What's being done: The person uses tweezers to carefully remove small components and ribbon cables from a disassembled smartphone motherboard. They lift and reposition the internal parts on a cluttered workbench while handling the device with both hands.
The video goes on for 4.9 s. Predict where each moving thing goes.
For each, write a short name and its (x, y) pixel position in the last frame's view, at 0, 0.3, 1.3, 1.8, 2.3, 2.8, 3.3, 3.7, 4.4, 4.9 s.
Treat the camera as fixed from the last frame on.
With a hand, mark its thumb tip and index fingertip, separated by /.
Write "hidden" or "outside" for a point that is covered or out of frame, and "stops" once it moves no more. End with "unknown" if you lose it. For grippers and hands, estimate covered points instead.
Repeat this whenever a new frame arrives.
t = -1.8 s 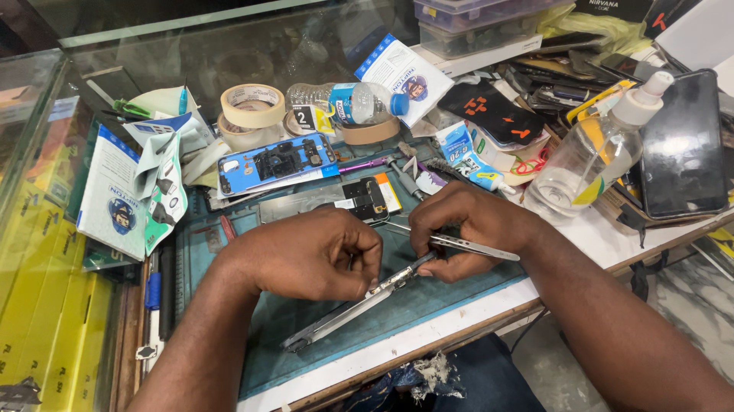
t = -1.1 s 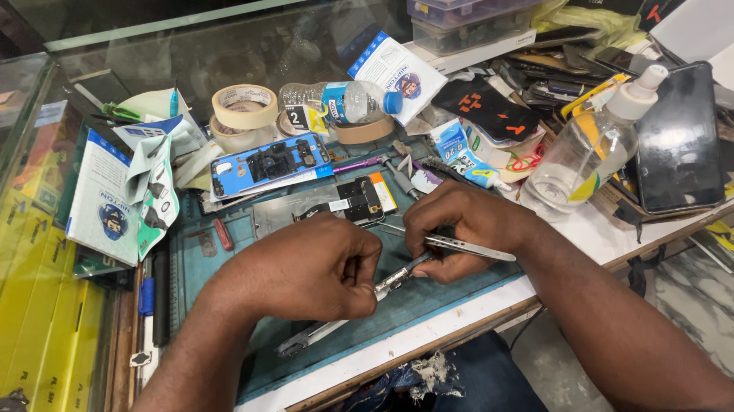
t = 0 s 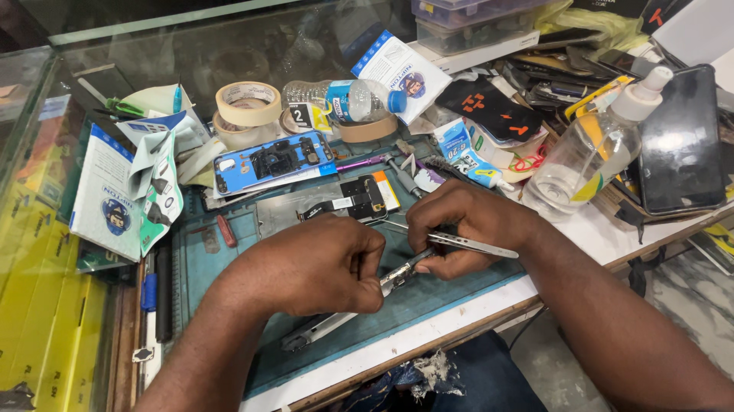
left hand: (368, 304)/(351, 289) (370, 302)/(354, 288) (369, 301)/(353, 288) (368, 294)/(355, 283) (381, 278)/(372, 269) (389, 281)/(372, 272) (391, 270)/(373, 265) (396, 277)/(374, 270) (399, 277)/(371, 271) (396, 275)/(377, 263)

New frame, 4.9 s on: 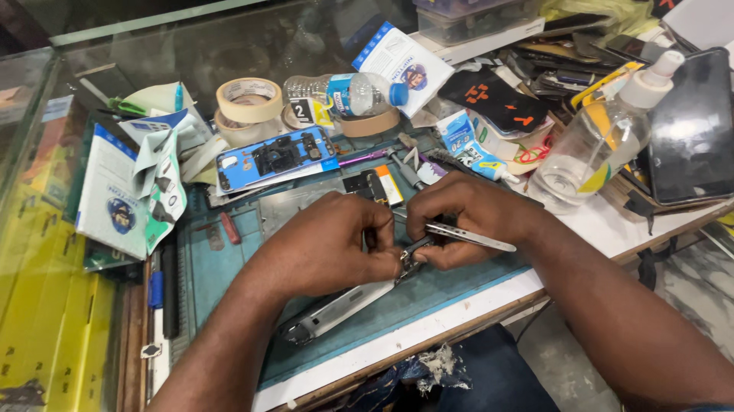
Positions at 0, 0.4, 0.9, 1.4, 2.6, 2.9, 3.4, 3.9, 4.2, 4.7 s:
opened phone chassis with motherboard: (356, 295) (352, 285) stops
metal tweezers: (453, 232) (446, 225) (432, 214) (424, 214) (419, 217) (424, 209) (415, 213) (405, 211) (405, 195) (404, 195)
left hand: (394, 270)/(375, 258) (371, 262)/(370, 249) (347, 253)/(349, 242) (343, 261)/(346, 248) (339, 262)/(339, 255) (338, 262)/(332, 255) (340, 264)/(333, 255) (343, 267)/(333, 257) stops
right hand: (423, 261)/(427, 241) (412, 250)/(420, 232) (399, 228)/(400, 215) (398, 224)/(395, 212) (391, 216)/(380, 202) (388, 214)/(378, 204) (390, 212)/(378, 202) (386, 220)/(375, 205) (390, 217)/(385, 207) (390, 215)/(391, 211)

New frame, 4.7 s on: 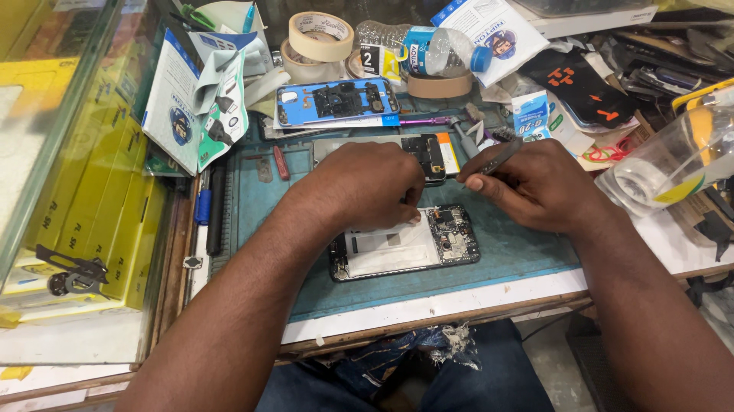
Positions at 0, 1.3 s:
metal tweezers: (489, 166) (524, 176)
right hand: (470, 184)/(468, 180) (499, 207)/(485, 204)

